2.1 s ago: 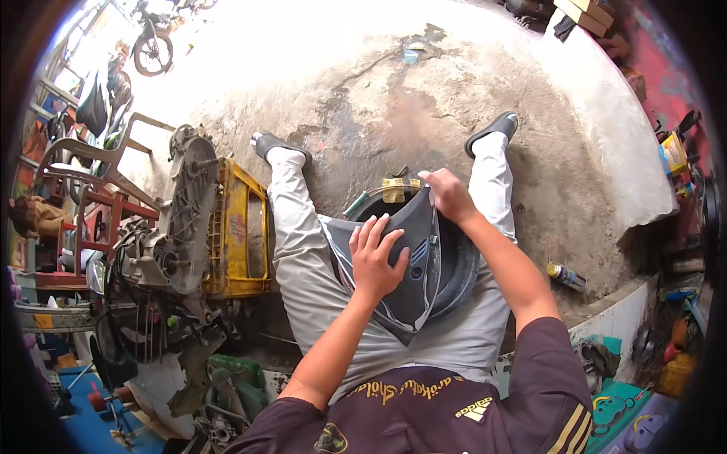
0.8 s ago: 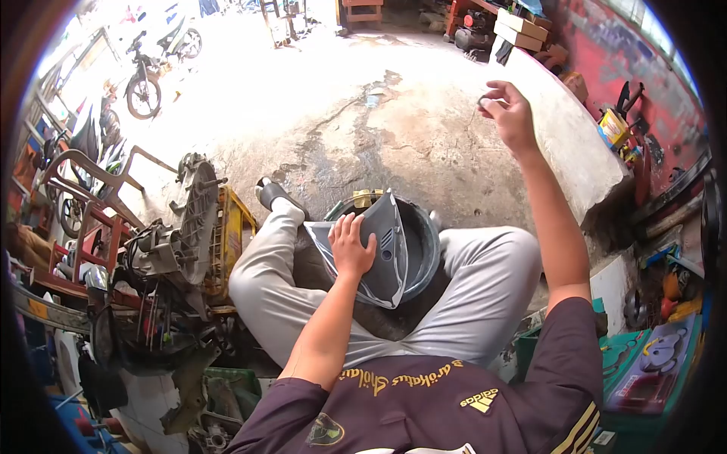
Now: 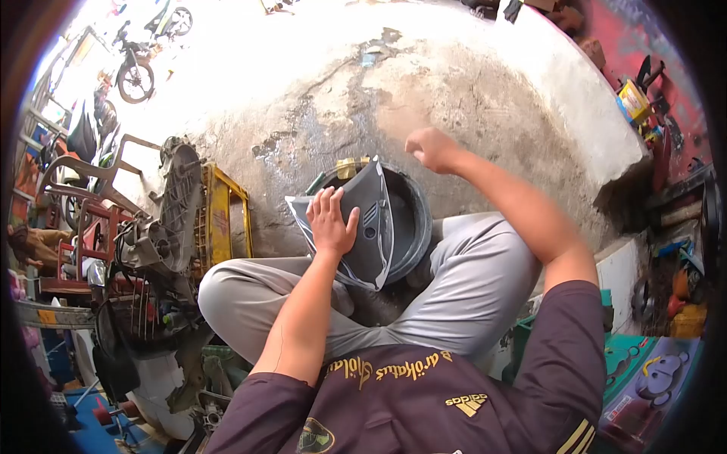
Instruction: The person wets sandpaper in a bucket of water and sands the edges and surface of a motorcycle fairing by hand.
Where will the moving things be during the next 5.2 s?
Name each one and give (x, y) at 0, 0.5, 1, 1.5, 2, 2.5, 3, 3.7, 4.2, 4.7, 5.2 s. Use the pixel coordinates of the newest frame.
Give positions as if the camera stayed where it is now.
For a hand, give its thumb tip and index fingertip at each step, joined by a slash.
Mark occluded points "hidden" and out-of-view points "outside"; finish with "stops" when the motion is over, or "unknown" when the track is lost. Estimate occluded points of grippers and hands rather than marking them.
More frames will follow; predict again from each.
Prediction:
left hand: (356, 211)/(340, 190) (351, 215)/(354, 173) (357, 212)/(367, 183) stops
right hand: (416, 153)/(410, 151) (406, 145)/(402, 144) (379, 159)/(380, 160) (379, 160)/(366, 144) (379, 160)/(365, 150) (375, 166)/(367, 159) (376, 166)/(373, 164) stops

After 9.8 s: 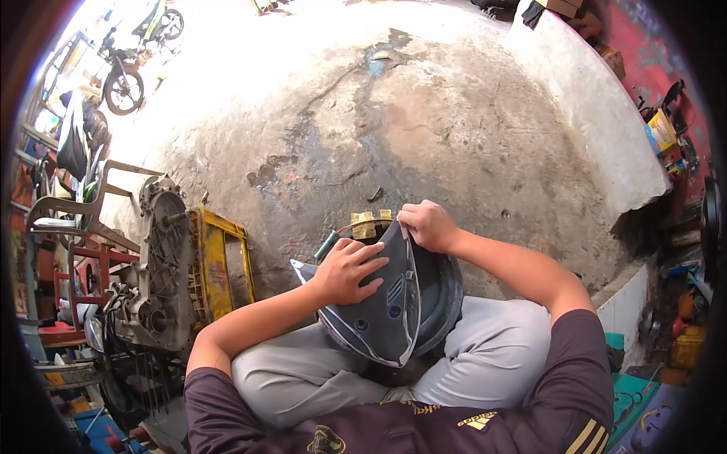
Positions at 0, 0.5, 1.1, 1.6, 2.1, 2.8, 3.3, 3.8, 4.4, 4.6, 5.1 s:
small piece of sandpaper: (402, 221) hidden hidden (397, 222) hidden hidden hidden hidden (389, 238) (400, 221) (399, 221)
left hand: (378, 282)/(386, 262) (377, 283)/(387, 261) (376, 284)/(386, 262) (377, 284)/(386, 262) (378, 284)/(387, 263) (374, 284)/(378, 270) stops
right hand: (406, 226)/(405, 226) (399, 236)/(398, 234) (398, 237)/(396, 235) (401, 230)/(398, 229) (401, 237)/(398, 236) (397, 244)/(397, 243) (402, 228)/(396, 226) (400, 235)/(397, 233) (398, 238)/(395, 236) (404, 225)/(401, 222) (401, 236)/(397, 235)

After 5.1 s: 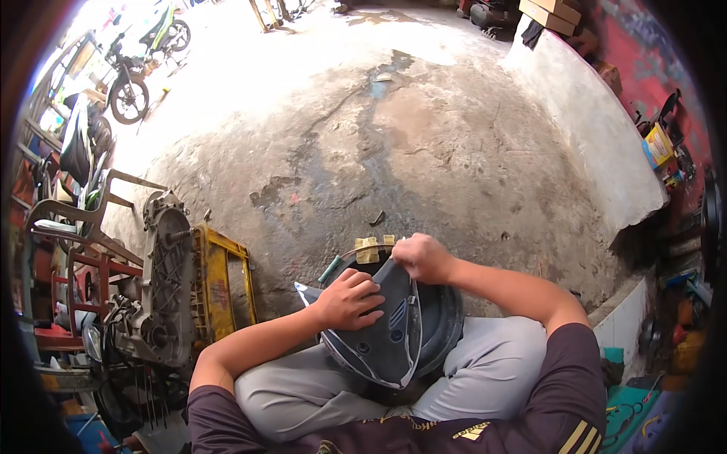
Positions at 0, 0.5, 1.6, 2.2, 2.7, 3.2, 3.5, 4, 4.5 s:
right hand: (404, 261)/(400, 260) (406, 250)/(402, 248) (404, 260)/(400, 258) (407, 250)/(406, 248) (404, 259)/(401, 257) (405, 250)/(402, 249) (405, 249)/(404, 248) (407, 247)/(406, 247) (402, 256)/(401, 256)

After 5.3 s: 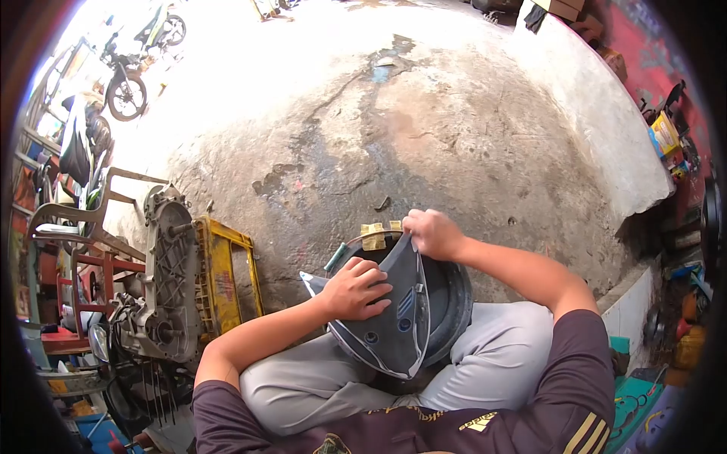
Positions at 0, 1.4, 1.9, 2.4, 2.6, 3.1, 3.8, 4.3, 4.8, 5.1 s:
small piece of sandpaper: (407, 229) hidden hidden hidden (405, 227) (393, 256) (395, 255) hidden hidden hidden
right hand: (411, 237)/(408, 235) (410, 245)/(398, 239) (413, 242)/(403, 237) (409, 246)/(399, 243) (412, 236)/(400, 232) (407, 251)/(398, 249) (406, 252)/(402, 250) (409, 241)/(403, 235) (411, 236)/(401, 225) (415, 235)/(404, 223)

